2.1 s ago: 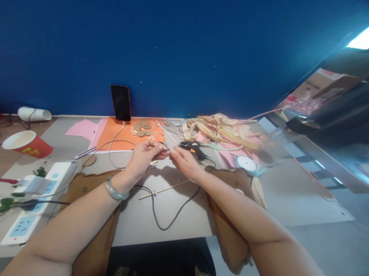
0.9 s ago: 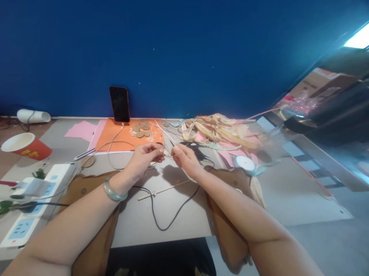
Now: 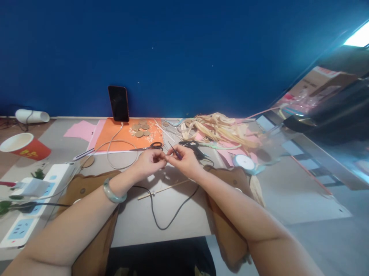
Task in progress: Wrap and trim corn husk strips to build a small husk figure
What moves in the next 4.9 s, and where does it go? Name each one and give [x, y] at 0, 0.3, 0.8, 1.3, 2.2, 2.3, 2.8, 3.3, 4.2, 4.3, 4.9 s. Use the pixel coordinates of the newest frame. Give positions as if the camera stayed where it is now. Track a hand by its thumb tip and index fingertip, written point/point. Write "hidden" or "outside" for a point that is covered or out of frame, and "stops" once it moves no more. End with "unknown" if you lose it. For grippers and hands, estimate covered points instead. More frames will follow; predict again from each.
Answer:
small dark thread snips: [175, 152] [175, 151] [167, 149] stops
small corn husk piece: [165, 157] [164, 153] [161, 148] [160, 149] [160, 148] [160, 148] [164, 153] stops
left hand: [166, 162]/[166, 163] [167, 152]/[163, 155] [162, 146]/[158, 149] [162, 146]/[158, 150] [162, 146]/[160, 150] [162, 145]/[161, 150] [167, 150]/[165, 155] [168, 153]/[166, 157] [165, 148]/[164, 153] [166, 149]/[165, 154] [167, 150]/[165, 155]
right hand: [165, 156]/[169, 156] [166, 154]/[170, 157] [171, 147]/[170, 157] [167, 150]/[168, 160] stops

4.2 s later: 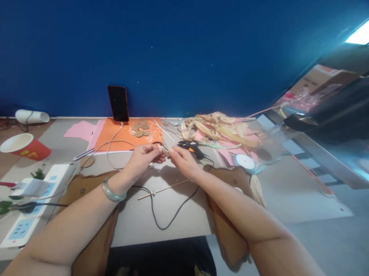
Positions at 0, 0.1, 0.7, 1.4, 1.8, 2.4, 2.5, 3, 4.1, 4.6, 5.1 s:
small dark thread snips: [167, 150] [166, 150] [165, 150] [175, 146] [177, 147] [176, 149] [176, 148] [174, 151] [169, 147] [166, 148] [166, 148]
small corn husk piece: [164, 153] [164, 153] [164, 154] [164, 155] [164, 166] hidden hidden hidden hidden hidden hidden
small corn husk piece: hidden hidden hidden hidden hidden [154, 156] [160, 152] [163, 156] [166, 153] stops
left hand: [165, 148]/[164, 152] [166, 149]/[165, 153] [167, 150]/[165, 155] [166, 157]/[161, 162] [165, 169]/[159, 174] [157, 155]/[156, 156] [161, 153]/[159, 154] [166, 150]/[161, 151] [165, 149]/[163, 152] stops
right hand: [169, 148]/[171, 160] [169, 149]/[173, 160] [167, 149]/[172, 161] [169, 149]/[173, 154] [170, 149]/[173, 152] [168, 152]/[171, 153] [167, 153]/[169, 153] [162, 158]/[169, 157] [168, 149]/[172, 159] stops

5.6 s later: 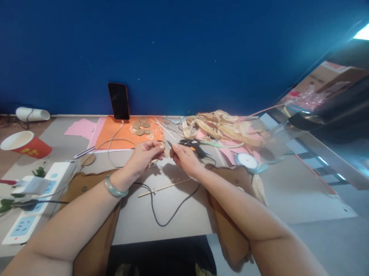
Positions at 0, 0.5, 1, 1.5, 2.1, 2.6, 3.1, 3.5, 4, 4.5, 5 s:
small dark thread snips: [170, 146] [169, 147] [169, 147] [169, 147] [168, 147] [168, 147] [169, 146] [178, 146] [179, 146] [168, 147] [167, 148]
small corn husk piece: [166, 150] [164, 148] [163, 145] [163, 144] [163, 144] [162, 143] [163, 144] [167, 151] [169, 154] [164, 148] [164, 148]
left hand: [166, 146]/[162, 149] [160, 140]/[154, 141] [159, 139]/[152, 139] [160, 139]/[152, 140] [161, 139]/[153, 141] [161, 140]/[153, 141] [161, 140]/[153, 142] [169, 150]/[166, 148] [172, 156]/[168, 155] [166, 146]/[161, 147] [167, 147]/[162, 148]
right hand: [173, 143]/[174, 157] [172, 143]/[172, 157] [172, 143]/[171, 158] [172, 143]/[170, 158] [171, 144]/[170, 159] [171, 144]/[171, 159] [171, 143]/[172, 158] [167, 150]/[171, 151] [169, 149]/[172, 152] [173, 145]/[171, 157] [171, 147]/[172, 160]

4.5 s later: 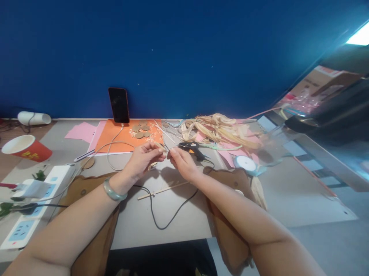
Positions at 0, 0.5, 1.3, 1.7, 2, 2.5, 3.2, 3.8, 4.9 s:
small dark thread snips: [167, 150] [166, 151] [165, 149] [177, 151] [176, 150] [175, 149] [167, 150] stops
small corn husk piece: [163, 151] [163, 151] [164, 153] [167, 157] [163, 151] [163, 150] [161, 147] [161, 147] [165, 154]
left hand: [165, 149]/[160, 150] [166, 150]/[161, 151] [166, 150]/[161, 152] [169, 161]/[166, 160] [167, 153]/[162, 154] [165, 149]/[161, 152] [163, 147]/[159, 151] [164, 148]/[160, 152] [168, 154]/[166, 159]
right hand: [172, 148]/[170, 159] [170, 150]/[171, 162] [169, 149]/[172, 162] [167, 154]/[171, 156] [168, 153]/[171, 157] [169, 150]/[171, 156] stops

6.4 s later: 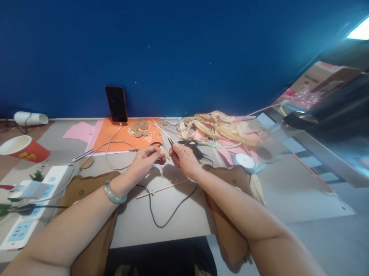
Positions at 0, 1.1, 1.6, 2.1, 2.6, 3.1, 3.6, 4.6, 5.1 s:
small dark thread snips: [171, 143] [165, 175] [171, 151] [173, 150] [165, 149] [164, 149] [164, 148] [169, 144] [166, 148]
left hand: [165, 151]/[164, 157] [150, 159]/[151, 160] [164, 157]/[162, 159] [166, 156]/[163, 159] [167, 149]/[162, 152] [167, 150]/[162, 154] [167, 150]/[162, 155] [164, 149]/[159, 151] [160, 145]/[153, 145]
right hand: [173, 142]/[172, 155] [169, 179]/[171, 179] [163, 156]/[166, 156] [164, 153]/[168, 154] [168, 146]/[171, 159] [167, 147]/[170, 161] [166, 148]/[171, 161] [170, 145]/[171, 155] [169, 145]/[169, 158]

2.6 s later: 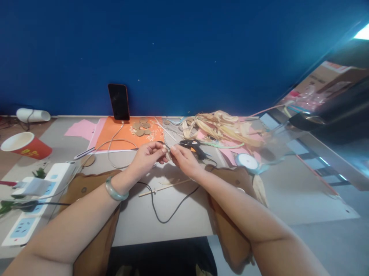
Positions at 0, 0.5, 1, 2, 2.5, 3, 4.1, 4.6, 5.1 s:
small dark thread snips: [168, 148] [167, 148] [167, 147] [172, 143] [169, 147] [168, 148] [173, 144] [174, 150] [177, 147]
left hand: [170, 149]/[165, 151] [170, 149]/[165, 154] [170, 149]/[165, 155] [167, 148]/[162, 150] [164, 144]/[156, 144] [164, 145]/[157, 146] [165, 148]/[161, 147] [167, 163]/[168, 146] [166, 152]/[162, 143]
right hand: [172, 146]/[174, 158] [170, 147]/[173, 160] [169, 147]/[174, 161] [173, 144]/[174, 154] [172, 145]/[172, 157] [171, 146]/[171, 158] [174, 143]/[175, 154] [166, 155]/[169, 156] [169, 152]/[171, 152]

